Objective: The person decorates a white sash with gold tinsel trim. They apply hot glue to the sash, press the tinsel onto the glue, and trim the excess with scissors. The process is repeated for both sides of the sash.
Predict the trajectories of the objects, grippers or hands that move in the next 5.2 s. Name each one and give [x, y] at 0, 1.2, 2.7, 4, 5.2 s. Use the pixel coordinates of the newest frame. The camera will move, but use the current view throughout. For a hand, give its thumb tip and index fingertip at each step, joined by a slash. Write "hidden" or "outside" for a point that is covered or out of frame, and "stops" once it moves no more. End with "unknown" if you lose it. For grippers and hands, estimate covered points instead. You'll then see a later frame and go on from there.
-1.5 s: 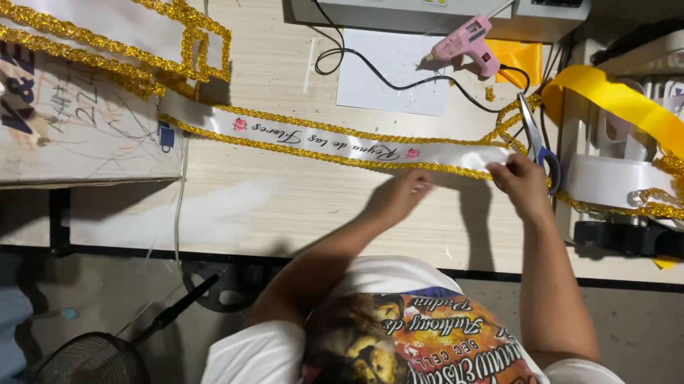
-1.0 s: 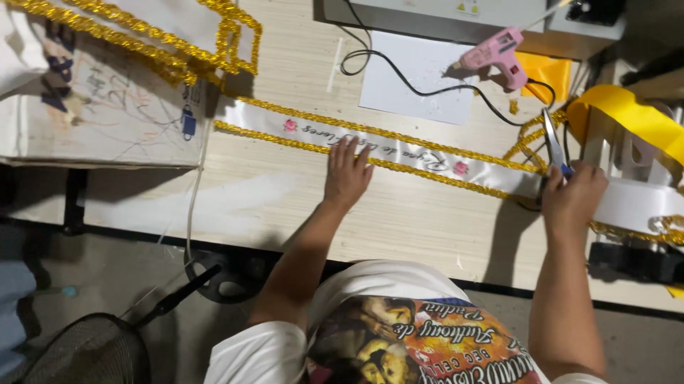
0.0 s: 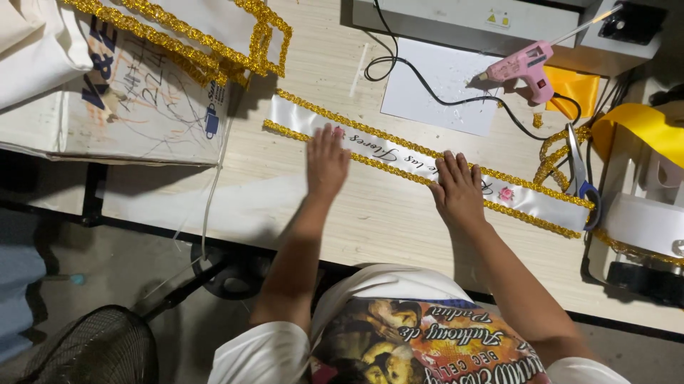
white printed sash with gold edging: [415, 163] [449, 187] [458, 200] stops
long gold tinsel strand: [555, 158] [551, 174] [488, 196] [479, 189] [427, 175]
pink hot glue gun: [525, 66] [525, 66] [525, 66] [527, 85] [365, 112]
left hand: [350, 150]/[338, 129] [384, 167]/[384, 152] [367, 177]/[369, 172] [373, 171]/[368, 170] [376, 171]/[369, 168]
right hand: [433, 184]/[440, 160] [525, 195]/[523, 177] [534, 122]/[534, 125] [523, 105]/[525, 95] [379, 125]/[380, 120]

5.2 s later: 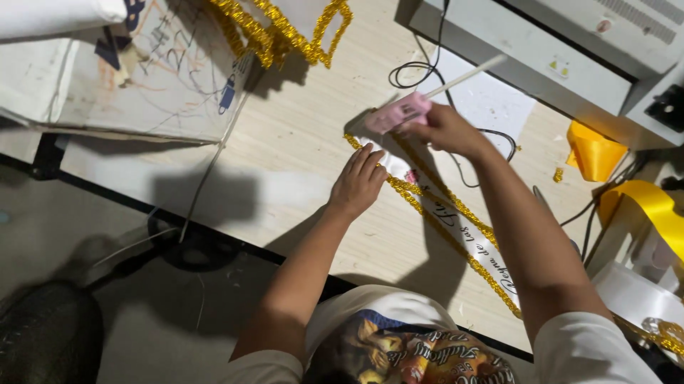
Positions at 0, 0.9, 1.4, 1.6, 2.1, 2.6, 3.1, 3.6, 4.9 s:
long gold tinsel strand: [454, 203] [443, 204] [444, 203] [444, 203] [444, 203] [445, 204] [446, 205] [474, 217] [455, 146]
pink hot glue gun: [400, 112] [380, 114] [385, 108] [390, 105] [399, 98] [408, 93] [406, 99] [544, 111] [544, 116]
left hand: [386, 174]/[379, 169] [387, 175]/[380, 169] [388, 174]/[381, 169] [388, 175]/[381, 170] [388, 175]/[381, 169] [389, 175]/[381, 169] [388, 174]/[381, 169] [390, 173]/[384, 168] [364, 113]/[365, 107]
right hand: [406, 128]/[405, 121] [385, 131]/[395, 126] [391, 125]/[401, 119] [399, 121]/[405, 113] [406, 115]/[412, 105] [414, 110]/[425, 110] [411, 115]/[425, 109] [527, 125]/[532, 120] [390, 107]/[391, 108]

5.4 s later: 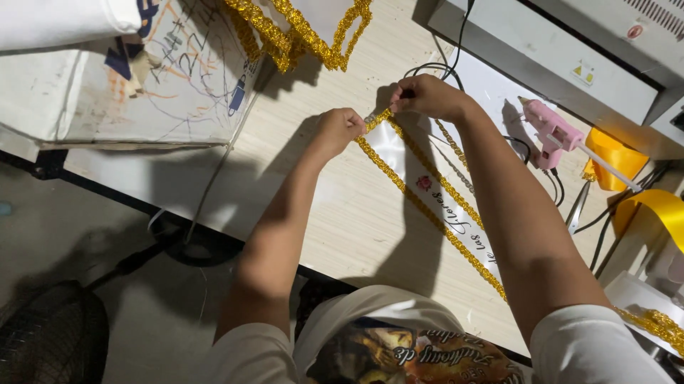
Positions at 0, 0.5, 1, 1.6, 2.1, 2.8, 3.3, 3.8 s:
long gold tinsel strand: [451, 144] [449, 145] [446, 146] [446, 146] [377, 126] [379, 124] [470, 179] [470, 180]
left hand: [364, 129]/[362, 127] [366, 134]/[358, 133] [365, 133]/[356, 135] [356, 138]/[360, 133] [358, 145]/[360, 138] [361, 153]/[364, 143] [363, 155]/[365, 145] [359, 149]/[363, 142]
right hand: [393, 107]/[392, 106] [392, 111]/[392, 109] [389, 114]/[393, 111] [392, 115]/[393, 111] [391, 116]/[394, 110] [400, 104]/[400, 101] [397, 138]/[388, 118] [396, 137]/[388, 118]

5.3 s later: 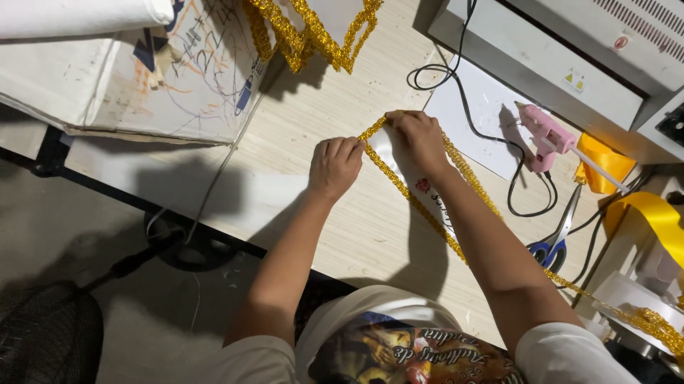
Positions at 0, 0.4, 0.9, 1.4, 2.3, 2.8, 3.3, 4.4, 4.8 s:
white printed sash with gold edging: [451, 227] [455, 234] [457, 232] [453, 240] [448, 242] [449, 246] [455, 221] [480, 237] [515, 260]
long gold tinsel strand: [468, 177] [465, 165] [398, 106] [384, 118] [384, 118] [382, 121] [477, 187] [477, 201] [488, 208]
left hand: [358, 149]/[360, 142] [355, 147]/[352, 141] [361, 153]/[364, 145] [364, 151]/[366, 142] [363, 152]/[365, 143] [362, 153]/[366, 142] [362, 155]/[367, 146] [357, 147]/[364, 141] [363, 157]/[378, 153]
right hand: [392, 129]/[395, 131] [399, 116]/[401, 119] [418, 98]/[417, 100] [409, 101]/[408, 103] [407, 114]/[403, 116] [404, 114]/[404, 117] [373, 151]/[372, 138] [394, 131]/[403, 129] [402, 118]/[400, 123]

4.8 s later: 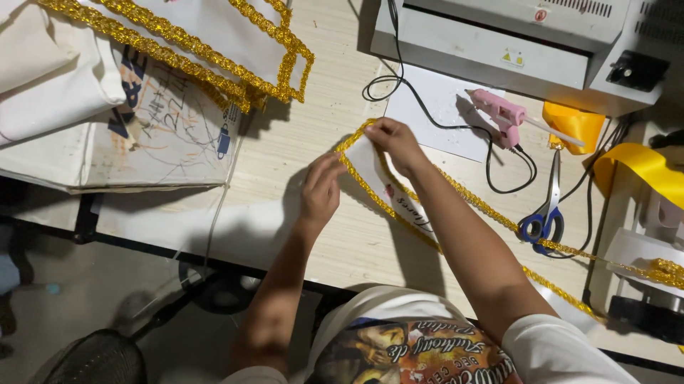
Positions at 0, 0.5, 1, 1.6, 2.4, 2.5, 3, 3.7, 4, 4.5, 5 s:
white printed sash with gold edging: [427, 228] [440, 213] [480, 234] [500, 245] [463, 235] [461, 232] [451, 230] [447, 229] stops
long gold tinsel strand: [465, 193] [480, 202] [468, 197] [489, 201] [467, 176] [462, 173] [443, 159] [435, 150] [435, 153] stops
blue-handled scissors: [548, 210] [548, 210] [554, 187] [555, 208] [459, 212] [460, 211] [452, 200] [438, 187] [435, 185] stops
left hand: [333, 174]/[343, 167] [373, 146]/[375, 124] [395, 155]/[402, 152] [426, 162]/[455, 155] [383, 161]/[402, 138] [379, 163]/[398, 136] [379, 166]/[399, 132] [390, 166]/[409, 136] [390, 164]/[406, 136] [393, 168]/[410, 140] [396, 168]/[410, 142]
right hand: [366, 132]/[366, 136] [386, 140]/[383, 141] [532, 204]/[531, 193] [545, 216]/[552, 206] [460, 257]/[441, 192] [462, 253]/[440, 190] [463, 245]/[435, 182] [452, 238]/[421, 172] [452, 235]/[420, 172] [455, 238]/[417, 173] [447, 241]/[414, 173]

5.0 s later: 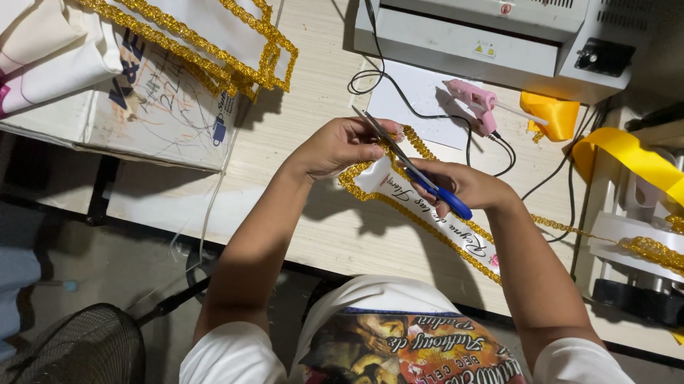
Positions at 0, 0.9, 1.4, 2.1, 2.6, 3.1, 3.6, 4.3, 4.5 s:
white printed sash with gold edging: [427, 208] [426, 210] [426, 210] [435, 206] [467, 209] [471, 211] [462, 206] [456, 206] [455, 207]
long gold tinsel strand: [423, 150] [423, 151] [423, 151] [483, 203] stops
blue-handled scissors: [410, 165] [409, 165] [408, 165] [502, 161] [569, 193] [552, 188] [557, 193] stops
left hand: [379, 153]/[393, 130] [380, 152]/[394, 132] [379, 154]/[393, 134] [357, 151]/[365, 114] [377, 146]/[390, 124] [390, 159]/[403, 138] [382, 166]/[396, 146] [379, 166]/[391, 147] [379, 166]/[390, 148]
right hand: [433, 224]/[402, 163] [440, 221]/[395, 163] [437, 222]/[393, 163] [489, 192]/[493, 141] [553, 222]/[567, 192] [540, 212]/[554, 183] [476, 121]/[487, 124] [474, 122]/[491, 105] [477, 121]/[492, 106]

